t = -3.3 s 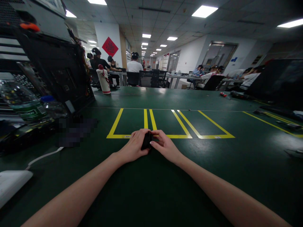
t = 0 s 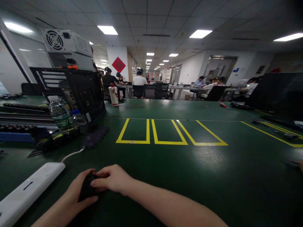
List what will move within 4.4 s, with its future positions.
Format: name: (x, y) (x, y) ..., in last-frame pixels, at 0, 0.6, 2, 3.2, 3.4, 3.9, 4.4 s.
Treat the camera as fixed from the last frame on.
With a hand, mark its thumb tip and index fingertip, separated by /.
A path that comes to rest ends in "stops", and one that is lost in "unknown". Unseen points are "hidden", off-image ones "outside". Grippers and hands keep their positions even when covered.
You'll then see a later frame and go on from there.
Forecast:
small black device: (89, 187) (149, 142) stops
right hand: (89, 188)/(91, 178) (152, 143)/(151, 138) stops

